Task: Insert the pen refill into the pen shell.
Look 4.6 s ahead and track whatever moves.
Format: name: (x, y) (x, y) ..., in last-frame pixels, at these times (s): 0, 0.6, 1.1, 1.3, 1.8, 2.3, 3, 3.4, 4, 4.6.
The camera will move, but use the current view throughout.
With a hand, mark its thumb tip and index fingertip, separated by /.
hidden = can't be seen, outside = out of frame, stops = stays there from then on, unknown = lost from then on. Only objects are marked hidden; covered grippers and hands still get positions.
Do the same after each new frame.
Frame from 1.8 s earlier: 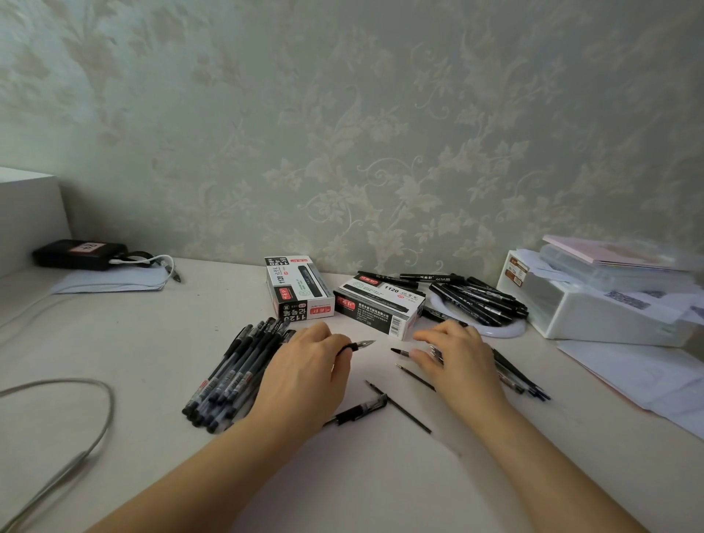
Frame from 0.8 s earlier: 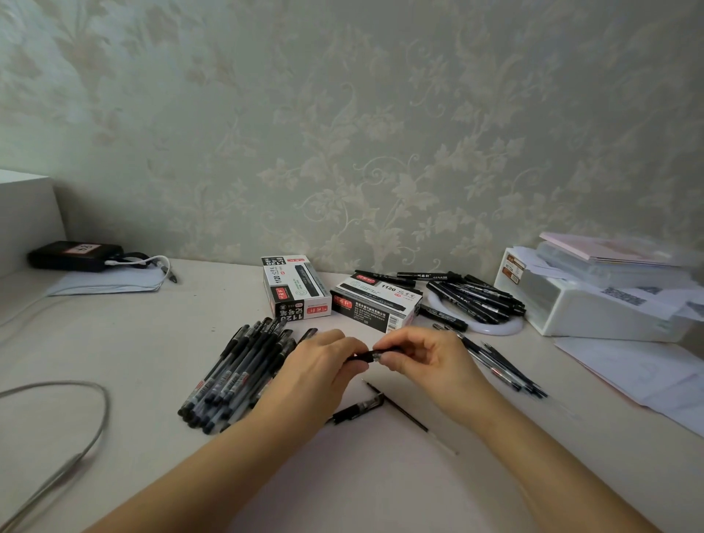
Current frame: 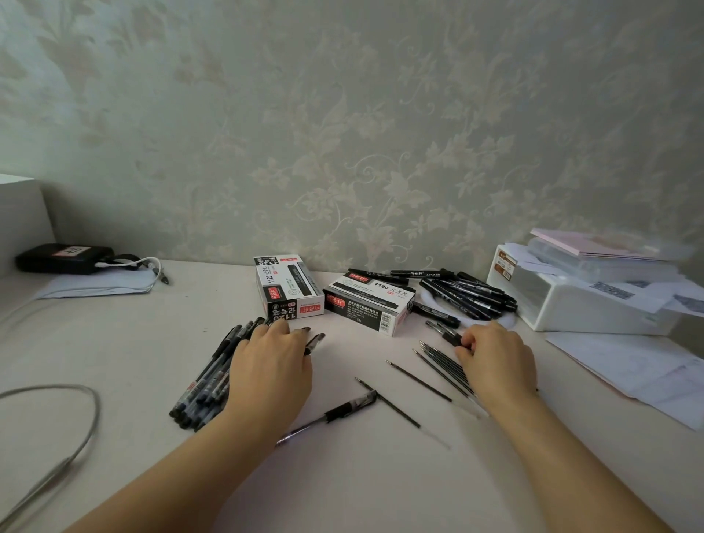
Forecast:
black gel pen: (309, 348) (295, 362) (280, 376) (280, 376) hidden hidden hidden hidden hidden hidden
black gel pen: (459, 341) (380, 327) (384, 375) (374, 371) (361, 348) (341, 348) (353, 353) (353, 353) (350, 351) (346, 347)
clear pen cap with black clip: (438, 327) (352, 282) (411, 365) (396, 361) (378, 340) (402, 355) hidden hidden (393, 369) (393, 369)
silver cone pen tip: hidden hidden hidden hidden hidden (358, 337) (370, 352) (372, 352) (382, 336) (371, 380)
left hand: (305, 340)/(304, 337) (364, 328)/(363, 328) (398, 381)/(376, 386) (383, 373)/(361, 378) (376, 351)/(357, 358) (358, 348)/(336, 348) (368, 350)/(360, 356) (368, 350)/(358, 355) (362, 347)/(362, 345) (354, 347)/(365, 337)
right hand: (460, 340)/(463, 336) (376, 320)/(374, 325) (419, 291)/(395, 317) (412, 298)/(387, 332) (370, 335)/(369, 345) (393, 353)/(398, 350) (372, 350)/(370, 348) (371, 352)/(368, 343) (383, 338)/(378, 332) (368, 381)/(357, 376)

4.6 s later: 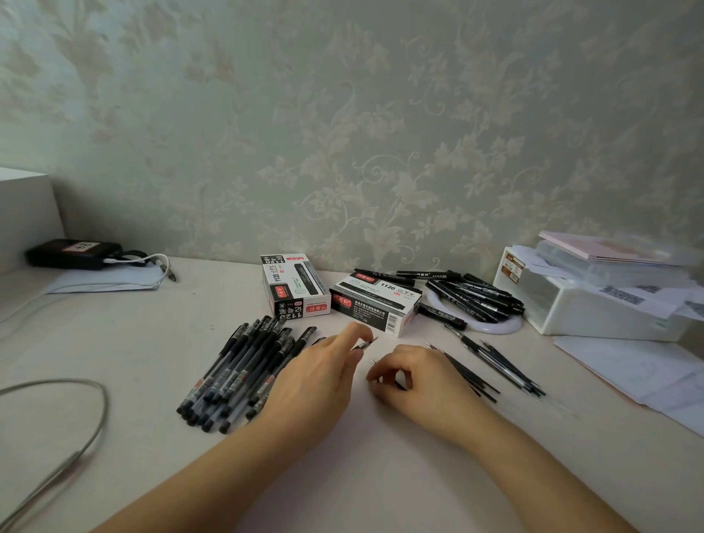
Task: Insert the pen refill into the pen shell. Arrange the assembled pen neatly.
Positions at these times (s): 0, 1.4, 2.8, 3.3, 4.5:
black gel pen: (356, 347) (290, 342) (234, 329) (247, 324) (328, 353)
black pen refill: hidden (422, 368) hidden hidden (420, 318)
bunch of black gel pens: hidden (223, 376) (254, 370) (223, 370) (197, 361)
left hand: (361, 347)/(373, 338) (279, 338)/(279, 352) (230, 348)/(229, 344) (254, 360)/(239, 348) (361, 337)/(376, 345)
right hand: (375, 382)/(363, 376) (414, 351)/(416, 357) (268, 412)/(262, 361) (286, 352)/(282, 334) (421, 303)/(408, 317)

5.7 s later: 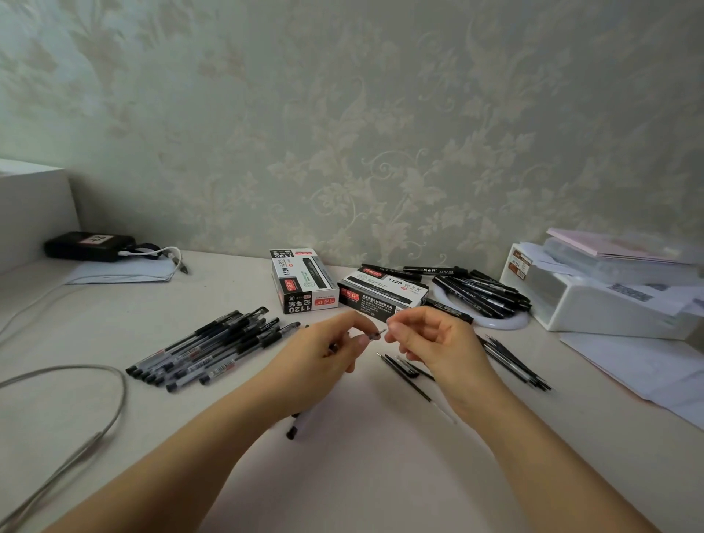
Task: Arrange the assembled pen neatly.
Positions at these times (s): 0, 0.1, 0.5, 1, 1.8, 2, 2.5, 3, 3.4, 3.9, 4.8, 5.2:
black gel pen: (336, 346) (338, 346) (353, 350) (355, 353) (353, 342) (357, 340) (341, 335) (343, 342) (342, 343) (343, 341) (328, 327) (293, 337)
clear pen cap with black clip: (403, 366) (403, 366) (403, 366) (403, 366) (403, 366) (403, 366) (403, 366) (413, 345) (411, 323) (386, 337) (352, 319) (302, 329)
silver cone pen tip: (384, 331) (380, 336) (382, 345) (383, 354) (380, 341) (380, 340) (366, 330) (368, 338) (368, 340) (370, 337) hidden hidden
black pen refill: (410, 381) (410, 381) (410, 381) (410, 381) (410, 381) (410, 381) (410, 381) (392, 394) (370, 415) (370, 415) (370, 415) (381, 386)
left hand: (368, 333)/(381, 336) (370, 335)/(381, 337) (371, 351)/(375, 349) (372, 356)/(376, 350) (368, 343)/(376, 341) (369, 340)/(374, 337) (352, 334)/(355, 332) (354, 341)/(359, 335) (354, 342)/(359, 337) (358, 341)/(365, 336) (337, 322)/(338, 317) (287, 333)/(286, 332)
right hand: (389, 327)/(388, 324) (382, 333)/(379, 329) (381, 333)/(384, 357) (380, 332)/(388, 372) (379, 333)/(383, 354) (378, 332)/(382, 354) (405, 351)/(410, 354) (410, 344)/(414, 346) (410, 324)/(406, 320) (390, 338)/(383, 331) (368, 369)/(400, 343) (401, 395)/(402, 390)

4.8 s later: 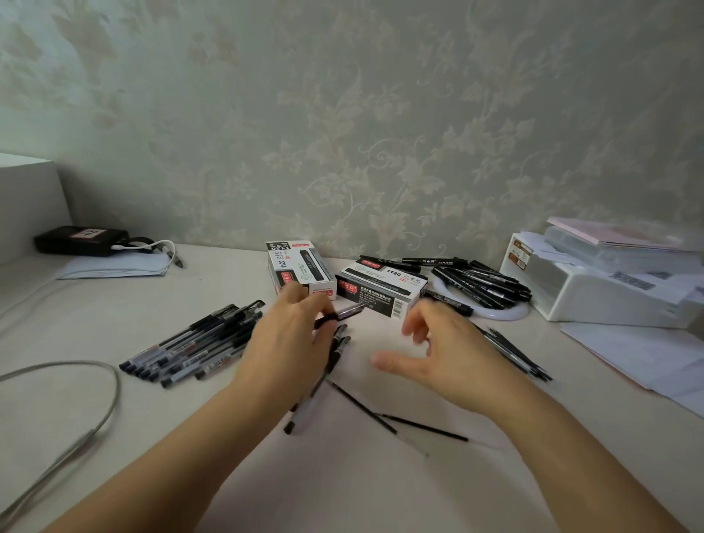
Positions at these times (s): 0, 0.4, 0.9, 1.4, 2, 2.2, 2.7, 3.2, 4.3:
black gel pen: (326, 320) (290, 330) hidden hidden hidden hidden hidden hidden hidden
clear pen cap with black clip: (350, 311) (300, 322) hidden hidden hidden hidden hidden hidden hidden
black gel pen: (509, 352) (509, 352) (471, 324) (483, 334) (383, 323) (358, 323) (368, 330) (332, 317) (364, 334)
clear pen cap with black clip: (462, 316) (462, 316) (461, 317) (461, 318) (348, 287) (357, 271) (394, 318) (399, 313) hidden
silver cone pen tip: hidden hidden hidden hidden hidden hidden hidden (356, 312) (376, 336)
black pen refill: (367, 411) (380, 379) (394, 367) (394, 367) hidden hidden hidden hidden hidden
left hand: (335, 314)/(335, 309) (284, 326)/(283, 325) (303, 317)/(298, 310) (379, 364)/(378, 361) (376, 317)/(376, 324) (364, 309)/(371, 323) (381, 330)/(376, 345) (367, 315)/(329, 331) (373, 332)/(371, 335)
right hand: (366, 362)/(399, 335) (400, 388)/(401, 383) (476, 319)/(473, 317) (490, 335)/(493, 340) (383, 316)/(388, 322) (362, 329)/(366, 332) (380, 319)/(376, 326) (396, 313)/(398, 316) (378, 324)/(374, 334)

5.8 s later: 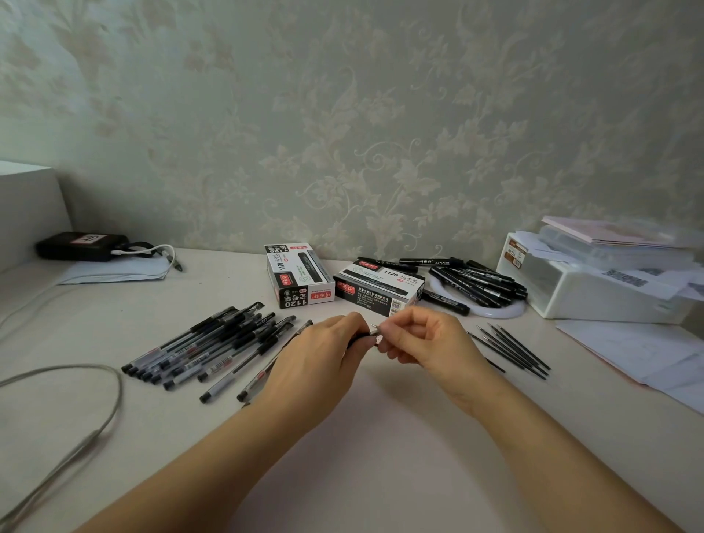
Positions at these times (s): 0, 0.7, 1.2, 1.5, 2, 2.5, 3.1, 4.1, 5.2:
black gel pen: (359, 337) (356, 336) (363, 337) (310, 317) (277, 318) (280, 329) (286, 314) (325, 328) (339, 333)
silver cone pen tip: (377, 333) (377, 369) stops
black pen refill: hidden (373, 325) (388, 319) (405, 340) (396, 335) hidden hidden hidden hidden
black pen refill: hidden hidden hidden hidden hidden (414, 327) (407, 314) (408, 298) (392, 307)
left hand: (375, 334)/(366, 341) (364, 341)/(364, 326) (372, 339)/(372, 330) (316, 316)/(317, 305) (284, 320)/(283, 327) (278, 335)/(270, 345) (286, 325)/(271, 334) (358, 310)/(369, 312) (366, 324)/(373, 327)
right hand: (378, 326)/(378, 332) (372, 352)/(369, 341) (402, 302)/(393, 305) (467, 294)/(455, 290) (411, 338)/(405, 336) (412, 327)/(406, 327) (398, 318)/(393, 318) (423, 288)/(412, 294) (397, 296)/(392, 308)

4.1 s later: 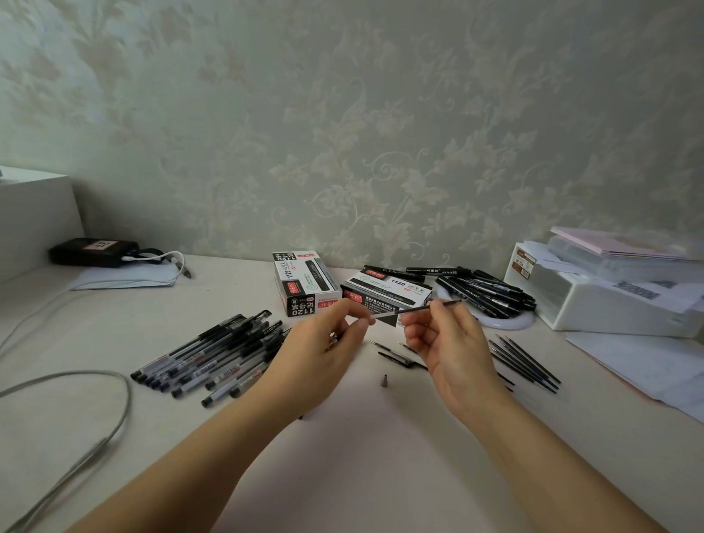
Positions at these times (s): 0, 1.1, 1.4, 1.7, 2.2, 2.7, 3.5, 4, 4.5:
black gel pen: (333, 339) (347, 343) (340, 332) (343, 345) (347, 350) (353, 360) (363, 347) stops
silver cone pen tip: (384, 381) (384, 381) (384, 381) (381, 356) (386, 336) (372, 355) (383, 343) stops
black pen refill: (416, 309) (400, 318) (361, 317) (368, 335) (373, 342) hidden hidden hidden hidden
left hand: (367, 320)/(378, 323) (374, 334)/(381, 338) (360, 326)/(367, 317) (362, 341)/(369, 335) (367, 347)/(376, 343) (371, 358)/(371, 354) (372, 347)/(379, 343) stops
right hand: (431, 299)/(420, 305) (405, 307)/(401, 318) (361, 363)/(373, 343) (379, 363)/(379, 364) (386, 341)/(384, 333) (373, 358)/(371, 349) (387, 327)/(381, 343) (379, 340)/(379, 343) (380, 340)/(381, 360)

